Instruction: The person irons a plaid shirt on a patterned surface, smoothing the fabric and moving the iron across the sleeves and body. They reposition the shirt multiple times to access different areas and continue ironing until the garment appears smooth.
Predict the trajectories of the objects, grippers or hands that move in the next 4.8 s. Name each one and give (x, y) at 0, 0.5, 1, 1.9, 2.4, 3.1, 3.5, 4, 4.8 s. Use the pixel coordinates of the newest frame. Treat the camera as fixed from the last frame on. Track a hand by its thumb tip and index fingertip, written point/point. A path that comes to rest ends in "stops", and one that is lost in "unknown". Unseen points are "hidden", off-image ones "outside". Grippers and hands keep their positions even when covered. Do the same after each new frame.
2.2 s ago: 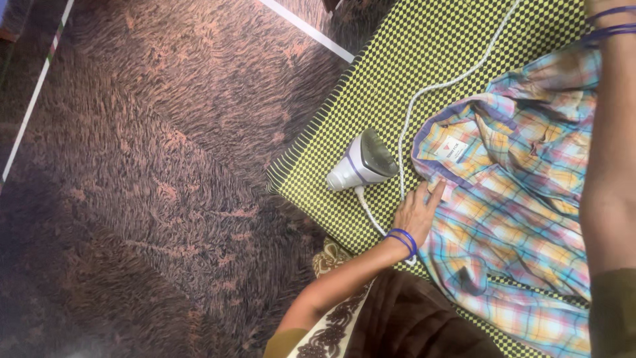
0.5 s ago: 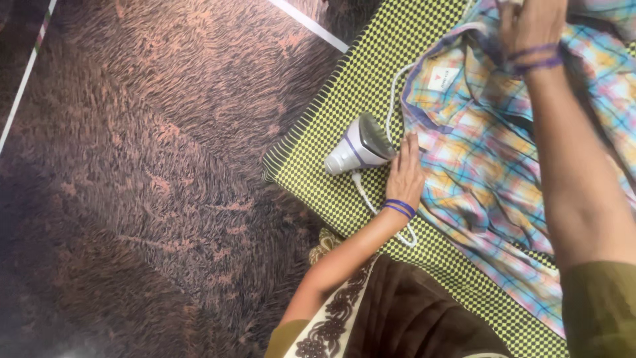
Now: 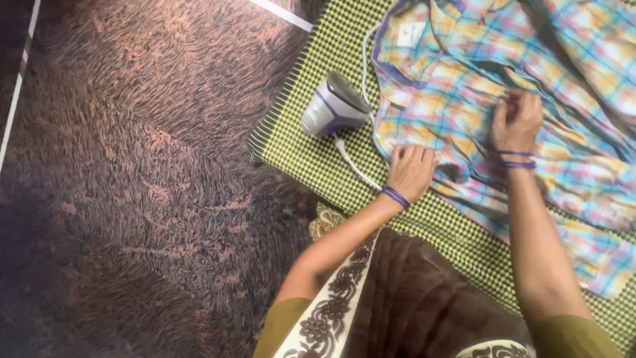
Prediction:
pastel plaid shirt: (507, 85) (511, 116) (501, 153) (508, 156) (505, 161) (501, 159) (512, 150) (515, 131) (532, 119)
left hand: (436, 163)/(432, 155) (425, 189)/(439, 173) (400, 195)/(400, 185) (445, 194)/(456, 179) (437, 187)/(438, 183) (476, 282)/(480, 276) (491, 233)/(492, 232) (484, 232)/(487, 224) (475, 96)/(468, 77)
right hand: (502, 102)/(507, 99) (452, 206)/(459, 188) (422, 223)/(426, 218) (549, 241)/(570, 229) (555, 241)/(559, 259) (541, 275)/(553, 287) (587, 252)/(589, 254) (611, 190)/(630, 191) (632, 150)/outside

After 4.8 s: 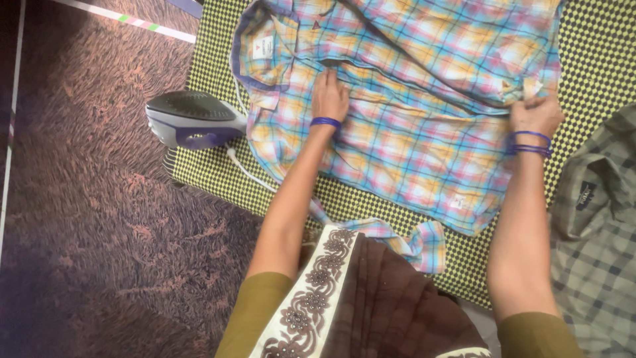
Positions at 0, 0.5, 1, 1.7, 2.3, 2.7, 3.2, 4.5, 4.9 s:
pastel plaid shirt: (412, 94) (410, 85) (410, 85) (394, 78) (392, 76) (394, 73) (396, 76) (389, 74) (389, 74)
left hand: (347, 87)/(336, 70) (337, 73)/(340, 58) (332, 70)/(332, 60) (368, 76)/(359, 69) (362, 68)/(360, 70) (365, 72)/(364, 71) (362, 68)/(359, 67) (358, 69)/(349, 70) (361, 69)/(349, 68)
right hand: (523, 100)/(536, 99) (557, 102)/(567, 97) (564, 106)/(574, 106) (392, 73)/(394, 68) (386, 63)/(386, 60) (363, 63)/(359, 54) (369, 61)/(368, 57) (364, 70)/(363, 57) (356, 66)/(359, 58)

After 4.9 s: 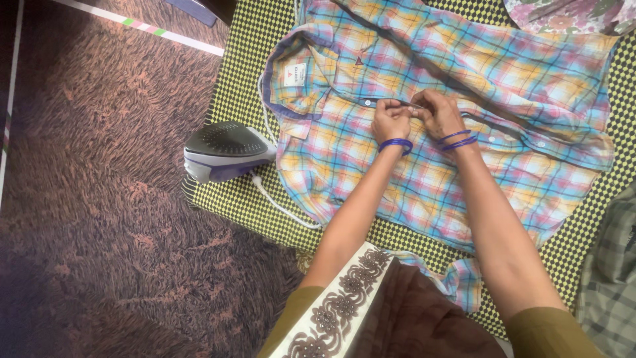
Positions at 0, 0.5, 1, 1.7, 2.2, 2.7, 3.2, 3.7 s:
pastel plaid shirt: (442, 117) (440, 115) (441, 112) (436, 113) (433, 116) (435, 119) (435, 125) (428, 120)
left hand: (410, 107)/(398, 105) (404, 104)/(410, 90) (405, 105)/(401, 103) (402, 108)/(405, 95) (400, 108)/(404, 96) (443, 116)/(449, 99) (433, 128)/(428, 117) (420, 130)/(426, 115)
right hand: (411, 110)/(415, 102) (410, 108)/(414, 100) (414, 104)/(418, 101) (407, 106)/(409, 99) (432, 116)/(431, 108) (488, 126)/(491, 112) (525, 152)/(536, 128) (583, 119)/(583, 112)

